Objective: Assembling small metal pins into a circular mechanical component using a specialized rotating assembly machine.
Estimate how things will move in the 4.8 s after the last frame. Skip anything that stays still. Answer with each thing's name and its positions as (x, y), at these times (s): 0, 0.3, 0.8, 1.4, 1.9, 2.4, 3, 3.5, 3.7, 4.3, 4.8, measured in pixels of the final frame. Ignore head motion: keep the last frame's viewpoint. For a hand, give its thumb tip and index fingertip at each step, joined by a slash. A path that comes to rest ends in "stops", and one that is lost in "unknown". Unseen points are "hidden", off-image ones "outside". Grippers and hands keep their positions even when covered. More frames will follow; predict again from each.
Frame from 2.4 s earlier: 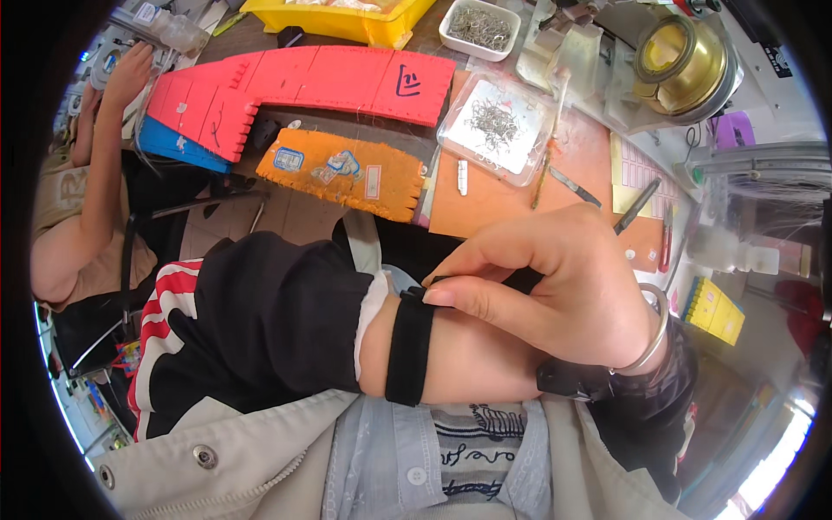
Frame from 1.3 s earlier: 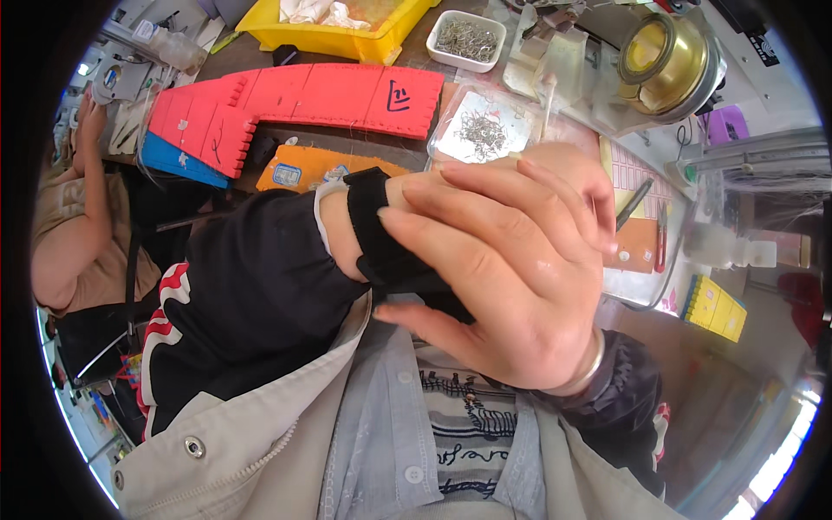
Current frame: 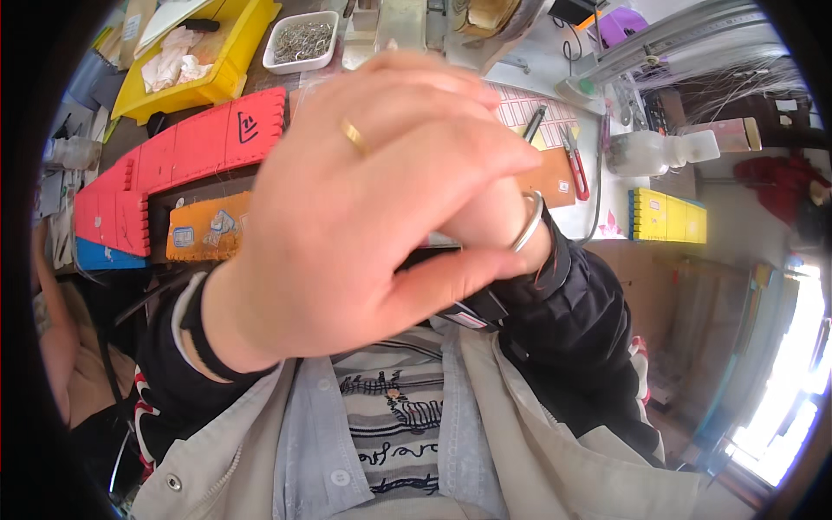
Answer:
small metal hook pin: hidden hidden hidden hidden hidden (354, 113) (365, 94) (380, 88) (361, 75) (359, 115) (449, 110)
left hand: (486, 240)/(506, 130) (503, 320)/(459, 145) (504, 319)/(480, 172) (499, 300)/(485, 177) (338, 127)/(344, 105) (347, 116)/(341, 112) (355, 94)/(352, 82) (351, 94)/(357, 72) (341, 95)/(351, 79) (347, 125)/(340, 106) (417, 117)/(444, 85)
right hand: (356, 134)/(351, 116) outside/(463, 8) (575, 20)/(559, 22) (462, 72)/(486, 46) (471, 148)/(464, 133) (433, 157)/(429, 145) (374, 99)/(372, 102) (371, 101)/(379, 103) (392, 91)/(398, 78) (745, 86)/(767, 99) (730, 176)/(719, 147)

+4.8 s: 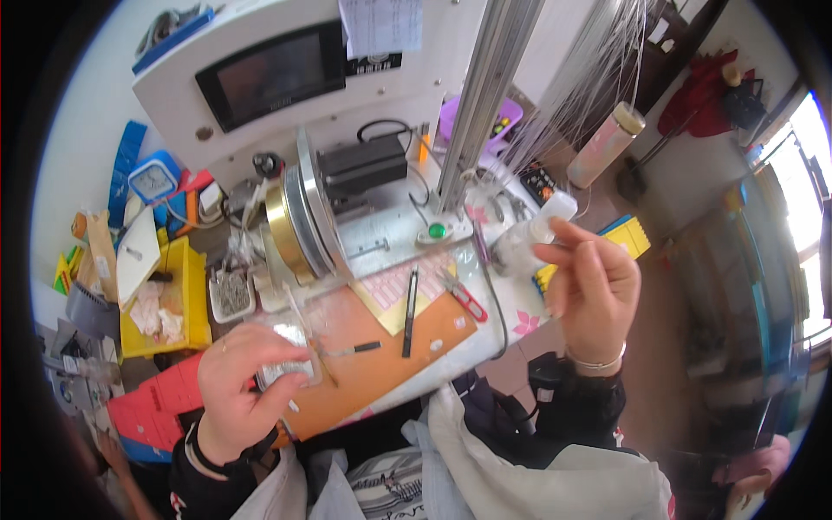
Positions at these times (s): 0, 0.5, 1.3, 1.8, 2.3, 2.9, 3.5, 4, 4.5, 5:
small metal hook pin: (309, 364) hidden hidden hidden hidden (312, 353) (272, 310) hidden hidden hidden
thin clear line strand: (551, 234) (404, 311) (371, 327) (371, 320) (397, 318) (336, 337) (320, 294) (190, 259) (249, 242) (305, 228)
left hand: (297, 375)/(298, 354) (411, 368)/(403, 316) (386, 347)/(384, 338) (321, 348)/(318, 340) (312, 349)/(311, 344) (301, 359)/(301, 349) (253, 316)/(251, 310) (68, 299)/(68, 290) (284, 250)/(273, 215) (279, 246)/(279, 232)
right hand: (566, 245)/(543, 226) (438, 303)/(408, 300) (390, 353)/(377, 315) (423, 304)/(423, 296) (488, 282)/(502, 239) (377, 334)/(362, 322) (408, 275)/(392, 268) (408, 211)/(404, 200) (331, 227)/(326, 223) (332, 229)/(328, 226)

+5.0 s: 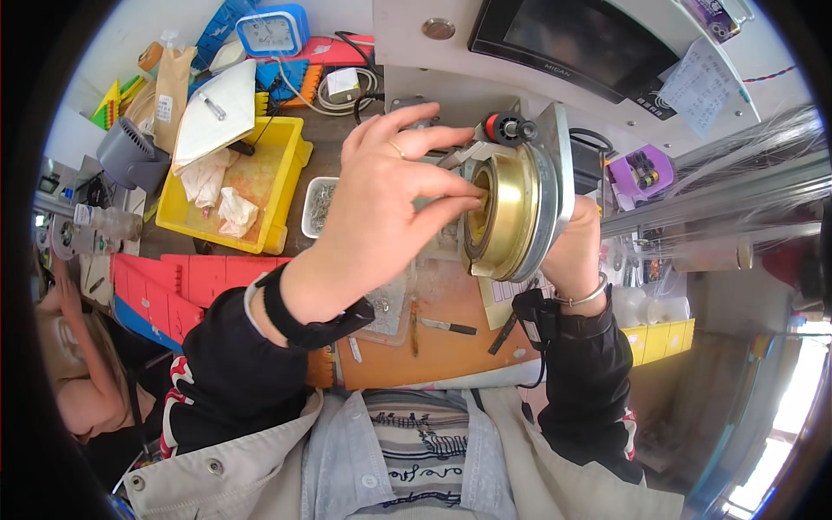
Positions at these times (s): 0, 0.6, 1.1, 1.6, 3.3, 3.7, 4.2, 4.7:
small metal hook pin: hidden (423, 186) (398, 195) (382, 188) hidden hidden hidden hidden
thin clear line strand: (485, 198) (440, 189) (432, 201) (428, 198) (637, 239) (635, 239) hidden hidden
left hand: (449, 203)/(459, 189) (401, 201)/(407, 187) (381, 205)/(386, 194) (373, 195)/(370, 191) (344, 214)/(369, 168) (349, 211)/(372, 168) (364, 217)/(382, 165) (310, 171)/(333, 127)
right hand: (507, 212)/(507, 207) (542, 216)/(543, 207) (535, 226)/(536, 213) (542, 228)/(543, 218) (643, 248)/(645, 245) (637, 246)/(638, 245) (596, 303)/(617, 277) (396, 216)/(421, 179)

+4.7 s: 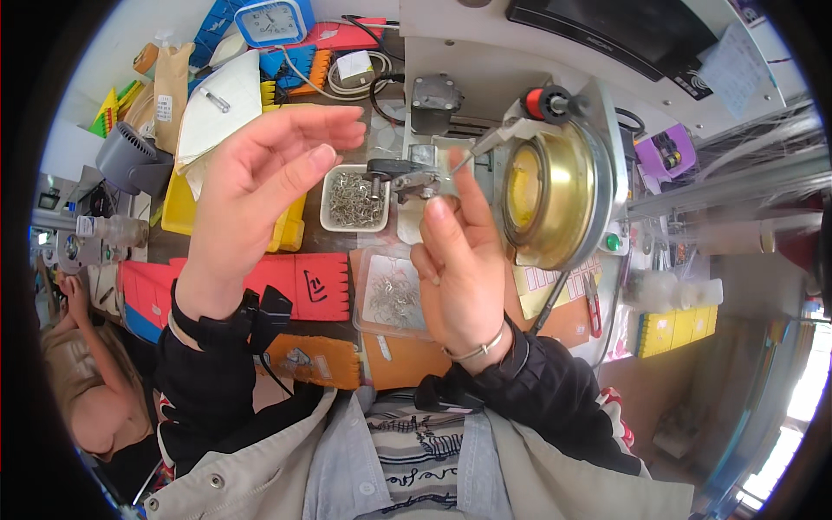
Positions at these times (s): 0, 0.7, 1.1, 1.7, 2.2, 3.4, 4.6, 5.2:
thin white-tipped applicator stick: hidden hidden hidden hidden hidden (468, 282) (461, 283) (438, 308)
thin clear line strand: hidden (450, 177) (451, 179) (453, 181) (437, 241) (440, 229) hidden hidden
left hand: (330, 161)/(352, 112) (437, 153)/(430, 149) (428, 279)/(423, 262) (441, 165)/(440, 159) (419, 247)/(431, 234) (425, 232)/(432, 231) stops
right hand: (427, 207)/(449, 166) (462, 177)/(451, 173) (444, 217)/(432, 225) (463, 170)/(457, 177) (444, 250)/(442, 261) (483, 297)/(475, 279) (490, 313)/(478, 270) (509, 337)/(548, 287)

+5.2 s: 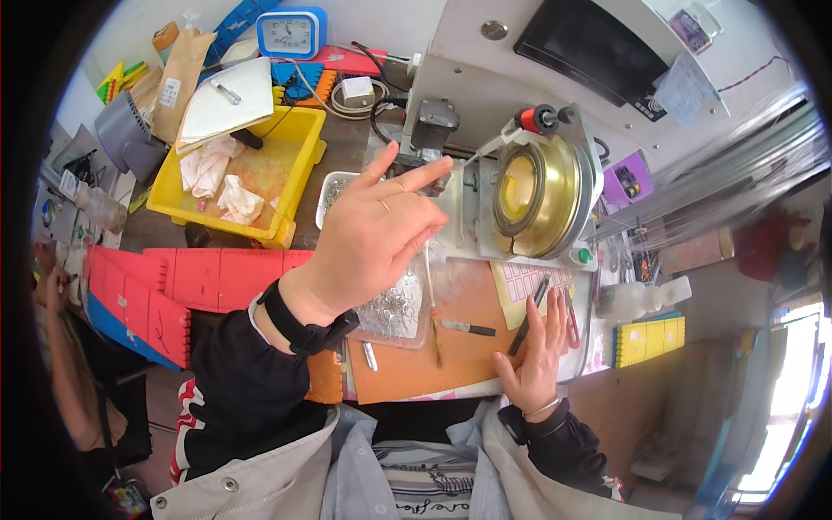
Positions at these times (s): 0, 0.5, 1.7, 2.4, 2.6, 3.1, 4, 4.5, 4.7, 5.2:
left hand: (424, 224)/(434, 226) (425, 230)/(435, 228) (426, 245)/(436, 241) (430, 242)/(441, 236) stops
right hand: (490, 354)/(528, 300) (491, 356)/(519, 307) (495, 360)/(513, 324) stops

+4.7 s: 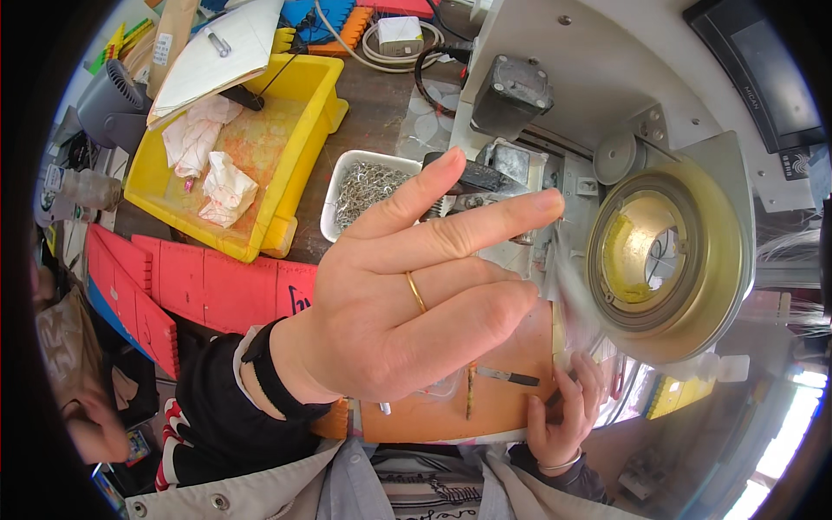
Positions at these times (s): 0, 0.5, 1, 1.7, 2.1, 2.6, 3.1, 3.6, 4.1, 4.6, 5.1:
thin clear line strand: hidden hidden hidden hidden hidden hidden hidden (508, 274) (521, 204) (524, 205) (543, 204)
left hand: (488, 291)/(505, 298) (485, 288)/(510, 284) (484, 289)/(507, 289) (486, 276)/(501, 280) (488, 271)/(498, 270) (490, 277)/(496, 272) (489, 304)/(507, 292) (453, 342)/(473, 343) (399, 198)/(421, 212) (417, 144)/(424, 139) (518, 203)/(528, 201)
right hand: (533, 397)/(554, 367) (533, 397)/(554, 368) (533, 397)/(555, 368) (546, 401)/(571, 378) (454, 426)/(456, 372) (490, 322)/(469, 266) (530, 256)/(510, 216) (548, 213)/(519, 201) (535, 195)/(528, 207) (536, 197)/(527, 207) (542, 203)/(531, 214)

